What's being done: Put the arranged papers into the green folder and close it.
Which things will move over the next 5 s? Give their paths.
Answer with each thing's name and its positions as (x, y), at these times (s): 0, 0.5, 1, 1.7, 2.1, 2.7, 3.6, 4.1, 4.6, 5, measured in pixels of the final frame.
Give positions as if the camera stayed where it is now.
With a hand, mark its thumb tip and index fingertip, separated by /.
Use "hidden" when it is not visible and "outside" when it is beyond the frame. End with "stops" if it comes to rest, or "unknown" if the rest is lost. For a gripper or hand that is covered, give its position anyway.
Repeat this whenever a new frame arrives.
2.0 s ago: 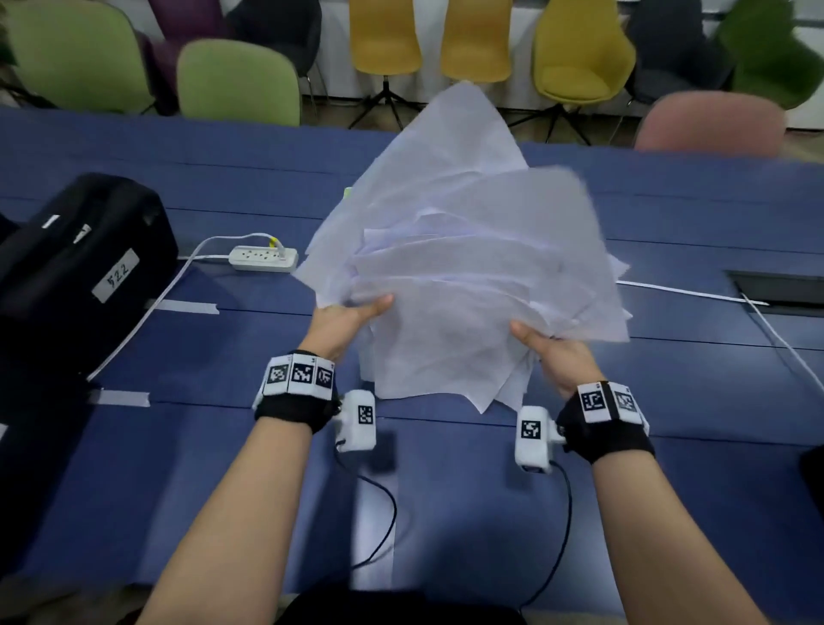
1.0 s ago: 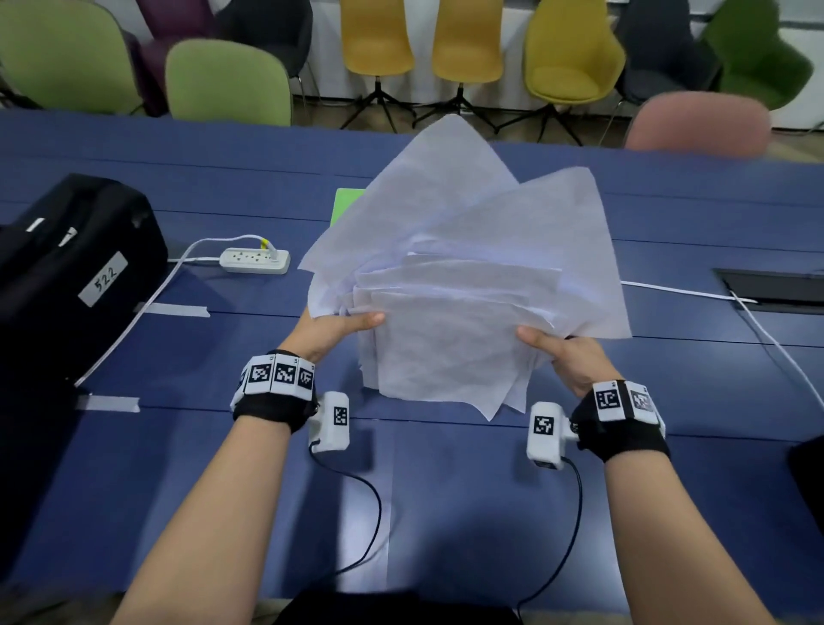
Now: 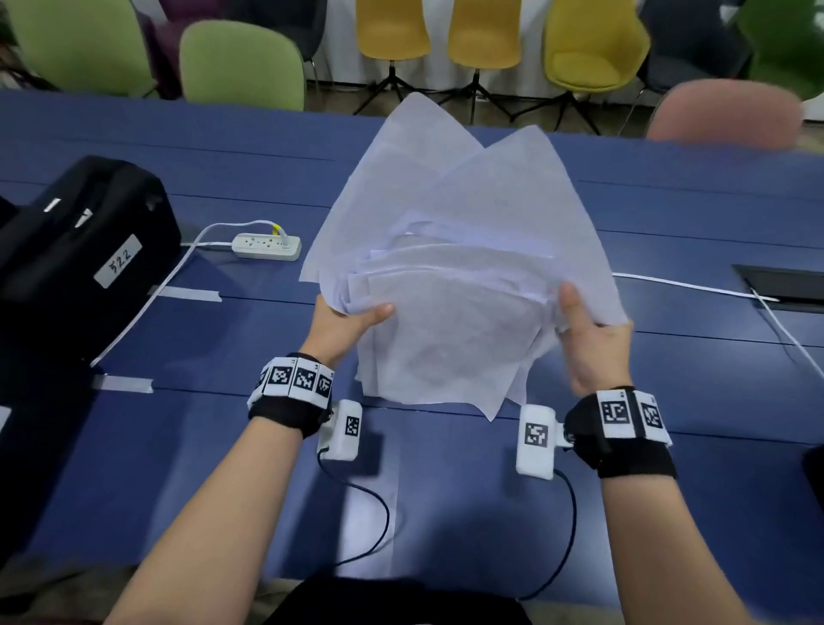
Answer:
stack of white papers: (457, 264) (472, 274) (447, 329) (438, 387) (413, 432) (417, 423) (428, 436) (437, 415) (468, 250) (451, 301)
left hand: (390, 310)/(378, 275) (395, 314)/(384, 285) (375, 318)/(361, 301) (362, 419)/(358, 413) (379, 398)/(357, 402) (381, 425)/(372, 404) (361, 378)/(358, 400) (377, 403)/(376, 390) (399, 305)/(392, 268) (399, 317)/(395, 276)
right hand: (562, 283)/(560, 281) (642, 265)/(628, 259) (592, 276)/(585, 296) (586, 274)/(573, 267) (484, 377)/(482, 375) (460, 314)/(457, 311) (521, 373)/(516, 374) (487, 415)/(488, 409) (510, 311)/(522, 304) (504, 335)/(509, 308)

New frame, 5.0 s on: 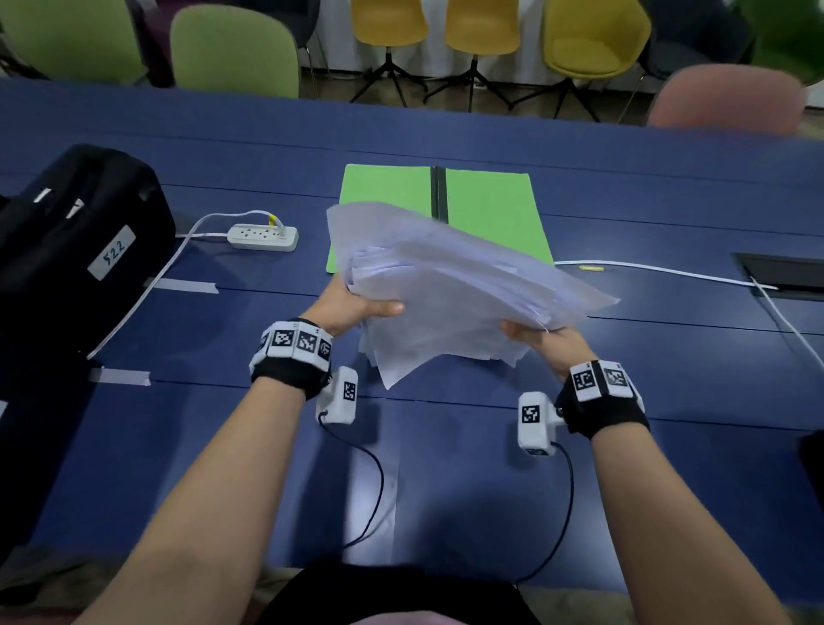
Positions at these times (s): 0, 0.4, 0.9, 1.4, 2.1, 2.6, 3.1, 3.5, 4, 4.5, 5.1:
stack of white papers: (451, 290) (473, 261) (465, 290) (467, 293) (458, 282) (449, 295) (453, 291) (451, 297) (457, 286) (456, 284) (461, 290)
left hand: (398, 306)/(394, 265) (407, 299)/(399, 250) (375, 223)/(385, 273) (388, 240)/(408, 229) (409, 290)/(395, 263) (404, 290)/(396, 261) (382, 261)/(383, 254) (408, 278)/(401, 265) (415, 213)/(397, 233) (419, 224)/(403, 237) (417, 213)/(410, 225)
right hand: (504, 325)/(509, 297) (525, 282)/(543, 264) (514, 319)/(530, 285) (511, 299)/(523, 276) (526, 270)/(535, 244) (496, 319)/(503, 296) (492, 340)/(500, 334) (494, 318)/(502, 299) (518, 258)/(526, 255) (519, 239)/(521, 236) (527, 243)/(529, 245)

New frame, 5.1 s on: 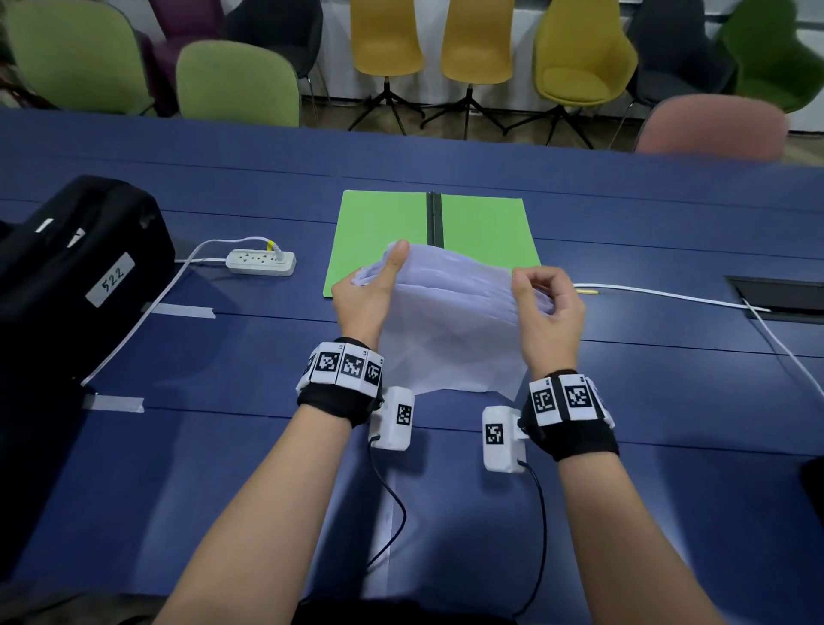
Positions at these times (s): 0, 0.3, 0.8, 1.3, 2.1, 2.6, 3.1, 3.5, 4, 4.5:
stack of white papers: (453, 320) (457, 318) (449, 318) (442, 334) (447, 326) (449, 352) (441, 322) (443, 343) stops
left hand: (409, 245)/(403, 256) (406, 238)/(383, 279) (407, 240)/(383, 274) (413, 299)/(410, 297) (352, 339)/(345, 330) (388, 337)/(375, 336) (364, 287)/(348, 290) (370, 296)/(353, 306) (362, 284)/(349, 317) (374, 292)/(351, 294)
right hand: (517, 274)/(518, 276) (522, 279)/(527, 284) (487, 297)/(518, 264) (492, 309)/(490, 282) (536, 314)/(533, 318) (508, 370)/(512, 355) (509, 341)/(515, 331) (521, 324)/(519, 325) (523, 325)/(521, 328) (530, 329)/(533, 332)

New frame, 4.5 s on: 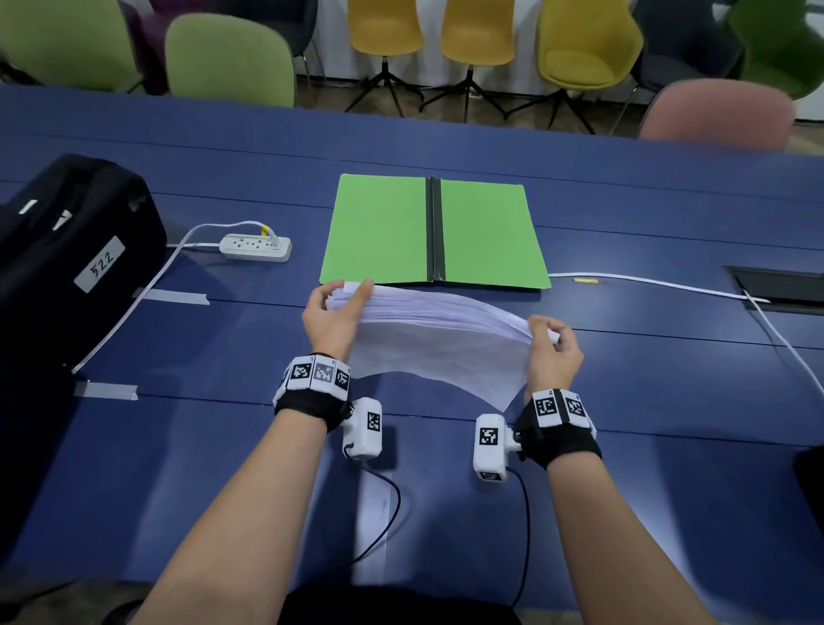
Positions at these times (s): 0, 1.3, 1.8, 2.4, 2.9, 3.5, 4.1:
stack of white papers: (442, 338) (434, 345) (433, 347) (425, 356) (418, 372) (455, 256) (463, 331)
left hand: (373, 279)/(349, 281) (373, 316)/(359, 314) (359, 301)/(355, 305) (355, 297)/(349, 327) (353, 294)/(336, 334) (389, 235)/(386, 227) (419, 260)/(412, 282)
right hand: (531, 318)/(534, 322) (520, 319)/(516, 321) (520, 319)/(516, 319) (473, 358)/(492, 338) (448, 350)/(460, 355) (524, 287)/(512, 288) (530, 284)/(551, 323)

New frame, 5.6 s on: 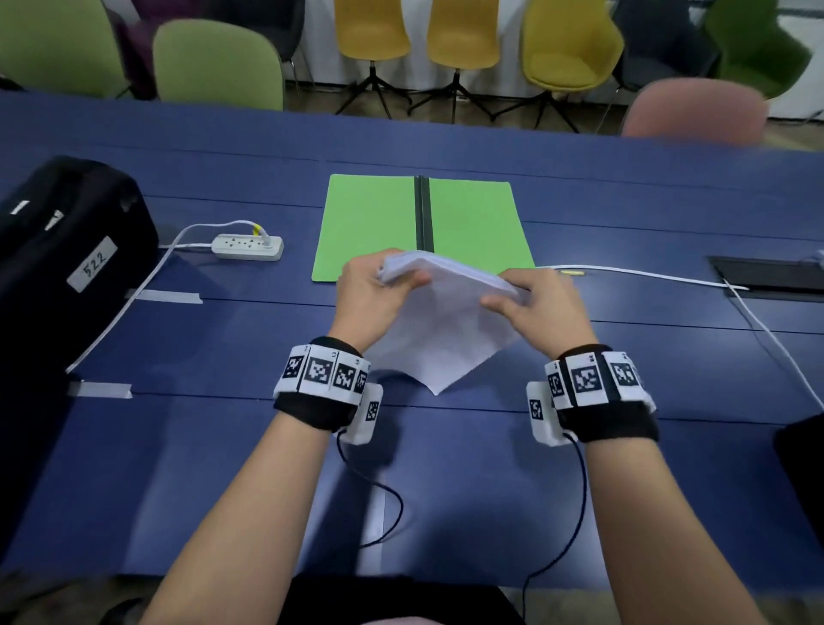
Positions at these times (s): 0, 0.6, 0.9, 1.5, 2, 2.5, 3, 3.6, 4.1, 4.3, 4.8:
stack of white papers: (442, 320) (442, 317) (430, 329) (428, 333) (430, 331) (426, 343) (447, 252) (438, 324) (434, 322) (436, 320) (444, 331)
left hand: (433, 269)/(428, 268) (338, 300)/(333, 310) (369, 311)/(364, 310) (368, 294)/(360, 304) (366, 294)/(357, 306) (394, 303)/(383, 304) (364, 258)/(352, 253) (386, 254)/(365, 293) (396, 260)/(399, 281) (398, 255)/(402, 272) (441, 287)/(431, 294)
right hand: (482, 294)/(495, 301) (522, 303)/(515, 293) (487, 342)/(490, 334) (500, 310)/(493, 310) (501, 307)/(498, 306) (478, 333)/(477, 330) (517, 295)/(511, 293) (504, 264)/(488, 291) (471, 283)/(473, 264) (483, 281)/(477, 272) (470, 296)/(480, 297)

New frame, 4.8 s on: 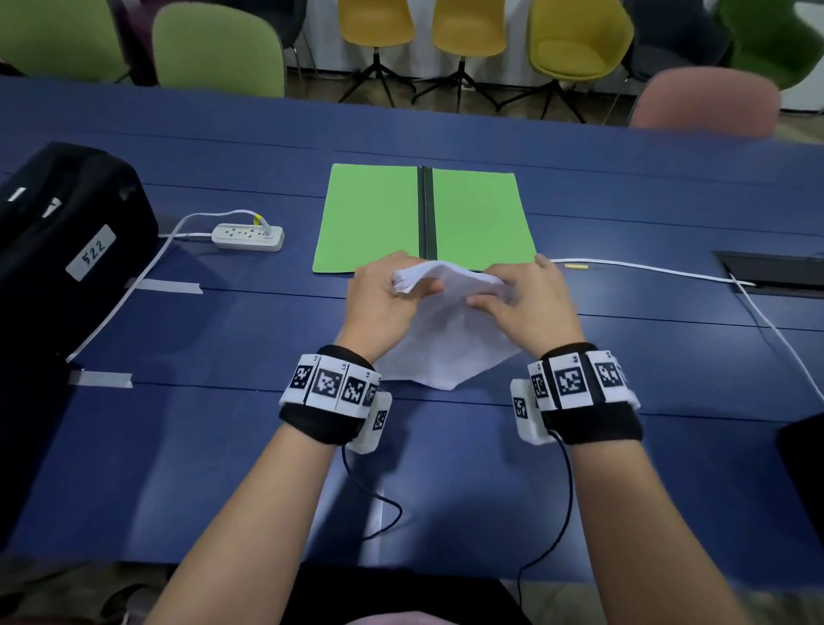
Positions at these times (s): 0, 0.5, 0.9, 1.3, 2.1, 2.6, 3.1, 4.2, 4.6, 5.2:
stack of white papers: (444, 325) (441, 313) (439, 317) (433, 334) (459, 328) (461, 301) (464, 324) (462, 313) (471, 312) (468, 319)
left hand: (442, 280)/(432, 287) (340, 312)/(332, 317) (373, 296)/(362, 304) (369, 282)/(360, 296) (469, 295)/(446, 294) (392, 268)/(390, 261) (406, 285)/(402, 286) (420, 278)/(397, 279) (437, 287)/(443, 267) (424, 262)/(433, 260)
right hand: (472, 289)/(482, 290) (526, 293)/(519, 281) (503, 327)/(502, 317) (510, 307)/(497, 312) (497, 320)/(510, 337) (511, 318)/(508, 321) (515, 291)/(517, 317) (508, 272)/(505, 279) (514, 288)/(515, 288) (512, 292)/(520, 298)

